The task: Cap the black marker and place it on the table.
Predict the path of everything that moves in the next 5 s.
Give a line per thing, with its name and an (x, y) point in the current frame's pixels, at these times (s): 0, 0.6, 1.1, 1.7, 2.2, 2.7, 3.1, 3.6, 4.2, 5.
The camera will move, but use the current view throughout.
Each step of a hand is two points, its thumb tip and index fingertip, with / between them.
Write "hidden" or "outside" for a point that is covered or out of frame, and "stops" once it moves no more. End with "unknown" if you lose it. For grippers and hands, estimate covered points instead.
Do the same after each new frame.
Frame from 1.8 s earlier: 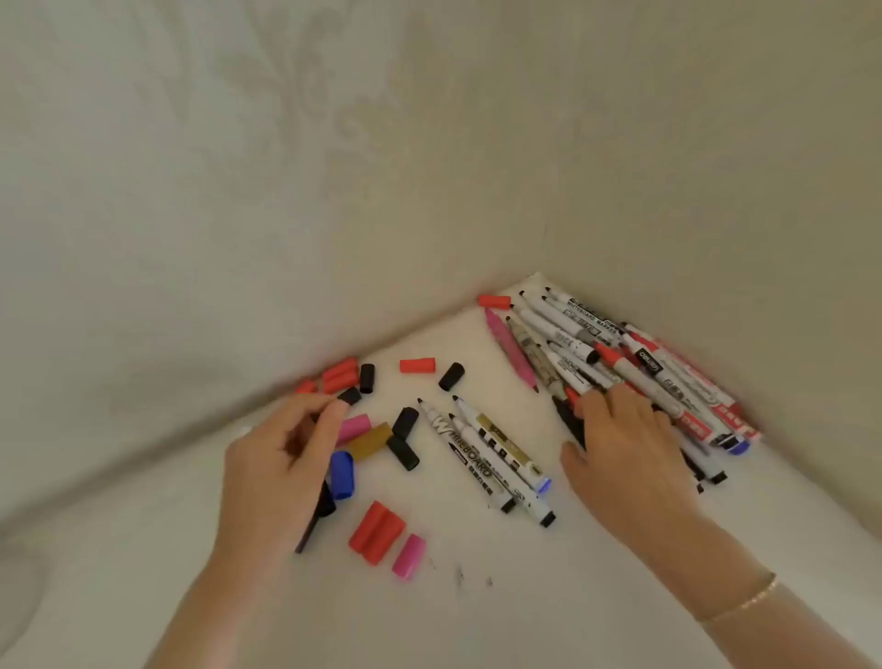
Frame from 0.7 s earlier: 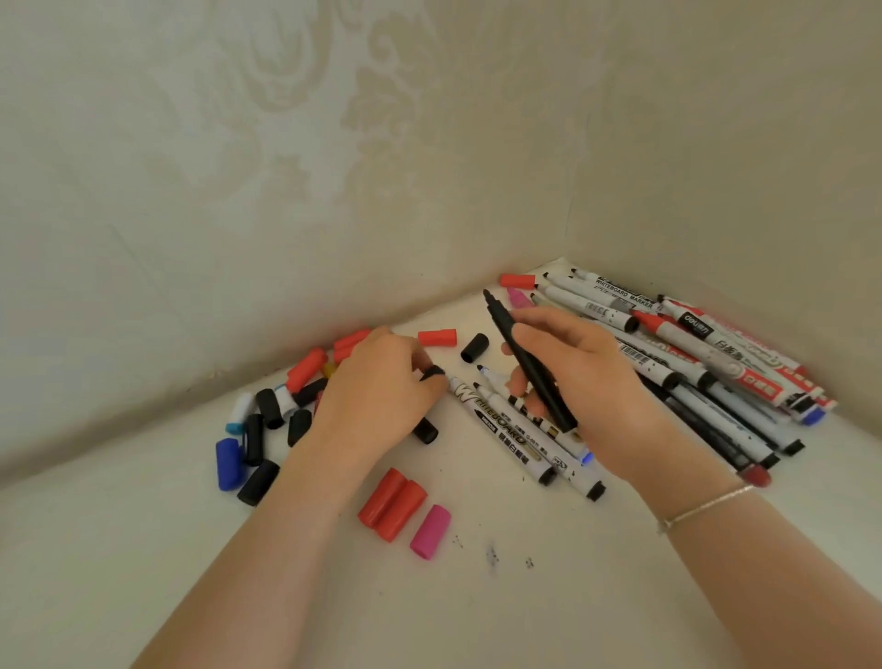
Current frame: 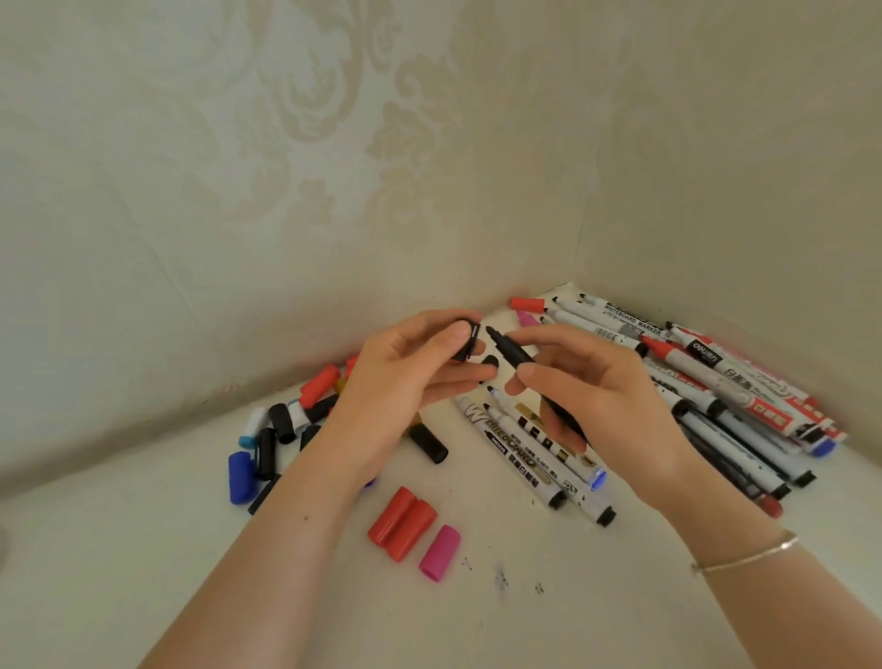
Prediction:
black marker: (535, 378) (525, 367) (538, 367) (530, 381) (534, 378) (554, 357) (554, 355) (533, 370) (527, 376) (537, 379)
black marker cap: (466, 341) (470, 342) (457, 332) (476, 352) (462, 353) (417, 395) hidden hidden hidden hidden
black marker cap: (430, 444) (430, 444) (430, 444) (430, 444) (430, 444) (430, 444) (430, 444) (459, 367) (441, 343) (456, 356)
left hand: (464, 329)/(483, 317) (487, 357)/(493, 323) (460, 322)/(468, 311) (486, 350)/(489, 346) (488, 356)/(499, 357) (442, 389)/(448, 375) (423, 438)/(452, 431) (459, 376)/(480, 364) (435, 333)/(451, 324) (476, 367)/(488, 354)
right hand: (520, 367)/(501, 340) (514, 371)/(499, 344) (520, 373)/(502, 340) (506, 386)/(505, 369) (502, 379)/(496, 358) (555, 366)/(536, 331) (554, 365)/(537, 328) (537, 380)/(509, 351) (525, 391)/(497, 364) (522, 389)/(496, 358)

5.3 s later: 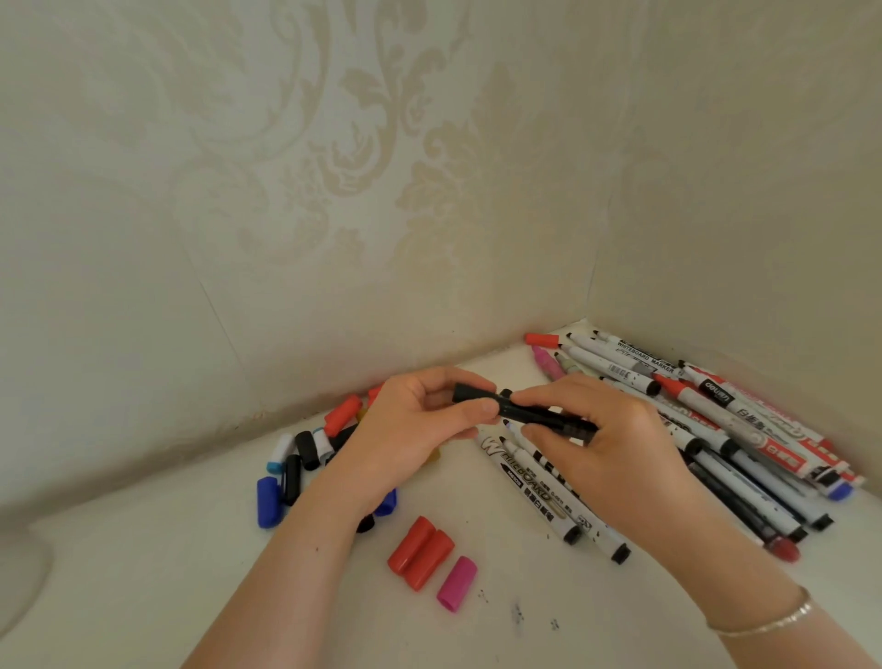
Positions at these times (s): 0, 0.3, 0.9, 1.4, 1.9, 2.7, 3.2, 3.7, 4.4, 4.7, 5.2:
black marker: (543, 415) (567, 396) (538, 403) (469, 398) (423, 407) (348, 444) (327, 450) (328, 453) (286, 475) (265, 497) (274, 479)
black marker cap: (473, 396) (430, 394) (482, 502) stops
black marker cap: (338, 547) (338, 547) (338, 547) (338, 547) (338, 547) (338, 547) (338, 547) (337, 486) (336, 403) (352, 418) (342, 406)
left hand: (492, 405)/(501, 389) (454, 402)/(457, 385) (384, 388)/(404, 382) (386, 411)/(395, 403) (394, 408)/(404, 389) (340, 509)/(352, 494) (333, 500)/(354, 471) (354, 529)/(348, 519) (338, 415)/(344, 395) (346, 422)/(366, 413) (375, 374)/(363, 419)
right hand: (526, 426)/(507, 400) (563, 406)/(548, 378) (544, 406)/(520, 375) (504, 398)/(473, 369) (474, 404)/(445, 373) (421, 425)/(401, 392) (414, 423)/(393, 390) (415, 426)/(392, 394) (405, 434)/(374, 413) (382, 445)/(361, 429) (371, 432)/(369, 414)

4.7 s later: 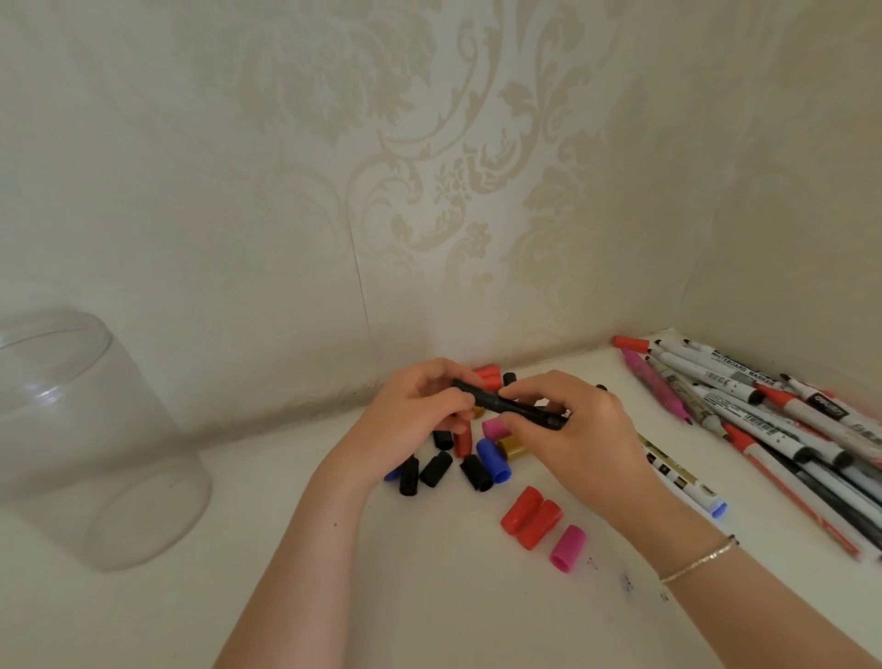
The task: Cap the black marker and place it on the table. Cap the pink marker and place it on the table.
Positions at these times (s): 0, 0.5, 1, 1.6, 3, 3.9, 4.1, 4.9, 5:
black marker: (522, 410) (525, 398) (620, 358) (688, 389) (700, 398) stops
black marker cap: (470, 392) (466, 379) (566, 329) (611, 352) (596, 371) hidden hidden hidden hidden
pink marker: (656, 386) (656, 386) (656, 386) (656, 386) (643, 341) (619, 359) (616, 365) (600, 321) (607, 323)
pink marker cap: (496, 428) (496, 428) hidden hidden (506, 426) (554, 347) (561, 357) (541, 345) (544, 345)
left hand: (467, 394)/(485, 388) (500, 353)/(487, 392) (596, 332)/(569, 321) (646, 354)/(618, 367) (512, 424)/(494, 421) (560, 364)/(559, 336) (565, 373)/(577, 346) (565, 338)/(565, 336) (572, 341)/(574, 340)
right hand: (501, 417)/(493, 398) (494, 404)/(494, 387) (602, 389)/(581, 342) (723, 416)/(706, 387) (638, 360)/(643, 348) (603, 376)/(601, 353) (616, 379)/(588, 360) (600, 302)/(578, 334) (612, 299)/(577, 325)

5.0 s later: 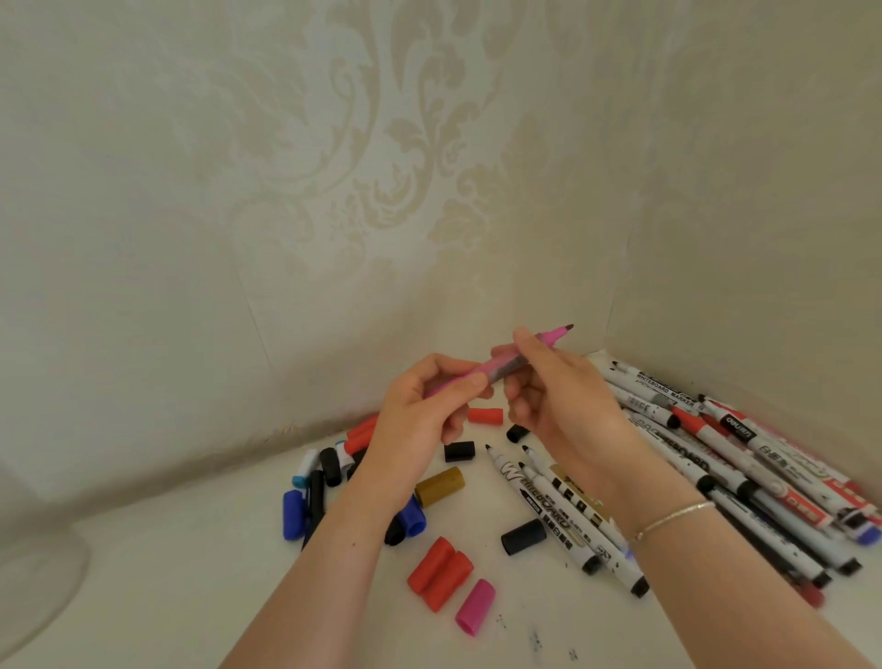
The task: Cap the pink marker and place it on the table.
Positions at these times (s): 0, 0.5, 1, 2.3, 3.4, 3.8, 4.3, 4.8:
pink marker: (504, 361) (498, 355) (532, 382) (510, 369) (508, 389) (506, 398) (498, 401) (496, 398)
pink marker cap: (444, 386) (444, 384) (535, 445) hidden hidden hidden hidden hidden
pink marker cap: (475, 607) (475, 607) (475, 607) (431, 356) (431, 383) (445, 388) stops
left hand: (479, 378)/(483, 375) (471, 376)/(475, 372) (417, 411)/(431, 409) (433, 359)/(444, 350) (447, 385)/(447, 375) (458, 395)/(476, 374) (465, 374)/(477, 390) (468, 366)/(470, 396)
right hand: (516, 334)/(488, 360) (490, 341)/(473, 358) (504, 360)/(503, 370) (498, 390)/(481, 377) (497, 404)/(479, 396) (495, 406)/(486, 409) (478, 397)/(475, 399) (486, 388)/(484, 395)

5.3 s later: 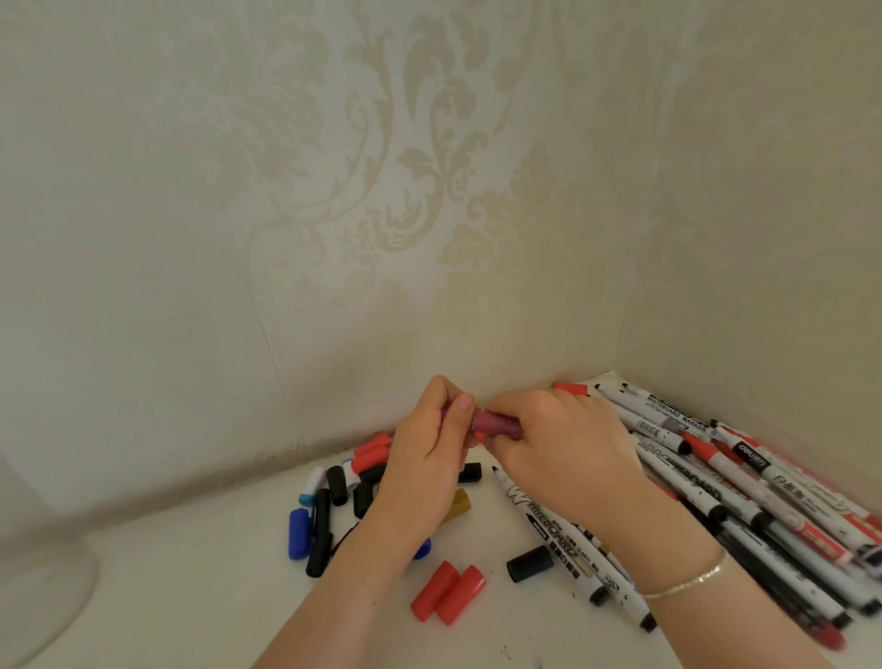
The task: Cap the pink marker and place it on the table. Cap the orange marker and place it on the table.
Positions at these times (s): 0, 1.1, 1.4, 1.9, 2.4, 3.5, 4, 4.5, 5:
black marker: (565, 462) (565, 462) (565, 462) (559, 459) (518, 433) (538, 441) stops
black marker cap: hidden (528, 422) (528, 422) (521, 426) (495, 433) stops
pink marker: (502, 425) (541, 391) (546, 406) (561, 443) (511, 420) (538, 414) stops
pink marker cap: hidden hidden hidden (601, 473) hidden (551, 406) stops
pink marker cap: hidden (503, 375) (509, 403) (524, 413) (480, 417) (468, 418) stops
orange marker cap: (571, 389) (571, 389) (571, 389) (571, 389) (571, 389) (571, 382) (468, 420) (537, 438) (549, 427)
white marker with orange tip: (763, 495) (763, 495) (763, 495) (763, 495) (763, 495) (763, 495) (763, 495) (705, 468) (664, 430)
orange marker cap: (490, 437) (490, 437) (490, 437) (490, 437) (479, 452) stops
left hand: (468, 389)/(471, 423) (434, 374)/(449, 367) (429, 381)/(445, 379) (443, 393)/(457, 390) (438, 393)/(455, 394) (451, 402)/(462, 399) (482, 416)/(482, 388) (539, 433)/(537, 416) (546, 432)/(553, 402)
right hand: (489, 420)/(501, 434) (548, 400)/(521, 393) (577, 414)/(543, 403) (551, 429)/(551, 425) (535, 432)/(519, 424) (577, 377)/(573, 376) (466, 400)/(476, 392) (714, 463)/(718, 458) (616, 431)/(612, 419)

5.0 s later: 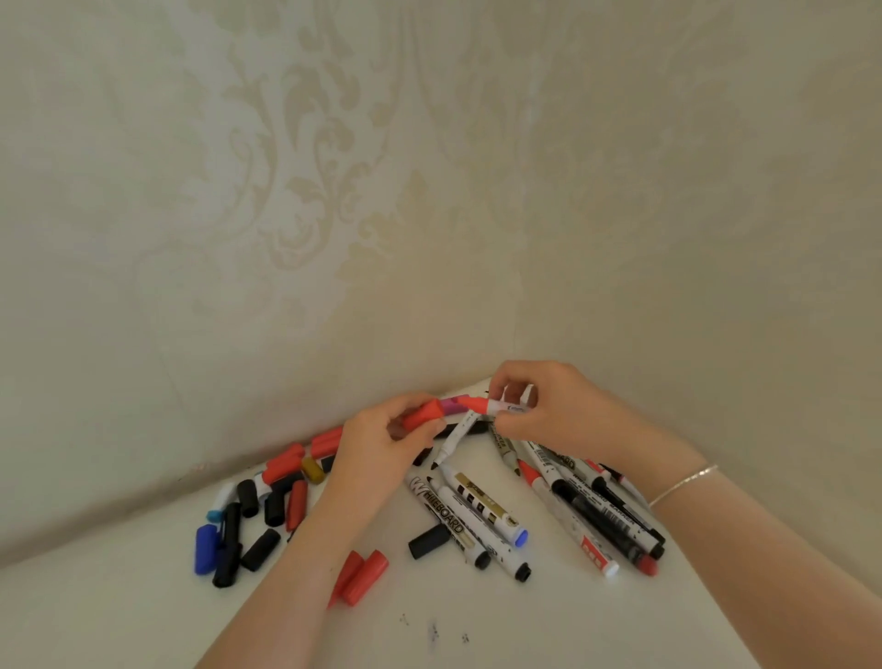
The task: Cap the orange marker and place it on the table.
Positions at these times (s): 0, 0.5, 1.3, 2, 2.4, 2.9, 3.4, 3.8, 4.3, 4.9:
orange marker cap: (422, 415) (423, 426) (406, 426) (420, 438) (374, 416) (397, 426) (408, 419) (399, 412) (410, 420) (404, 420)
white marker with orange tip: (511, 408) (478, 417) (462, 419) (457, 439) (534, 489) (507, 513) stops
white marker with orange tip: (568, 517) (568, 517) (568, 517) (568, 517) (568, 517) (568, 517) (524, 465) (457, 411) (443, 418) (429, 413)
left hand: (440, 425)/(444, 398) (453, 436)/(459, 411) (433, 425)/(440, 422) (446, 440)/(449, 437) (404, 404)/(406, 404) (429, 426)/(435, 406) (424, 420)/(427, 399) (412, 416)/(416, 400) (423, 423)/(424, 408) (422, 429)/(420, 411)
right hand: (491, 416)/(488, 407) (454, 417)/(435, 408) (439, 430)/(431, 423) (452, 442)/(454, 433) (506, 475)/(505, 462) (548, 479)/(543, 457) (493, 446)/(514, 438) (462, 420)/(460, 406) (431, 419)/(432, 416) (426, 422)/(423, 414)

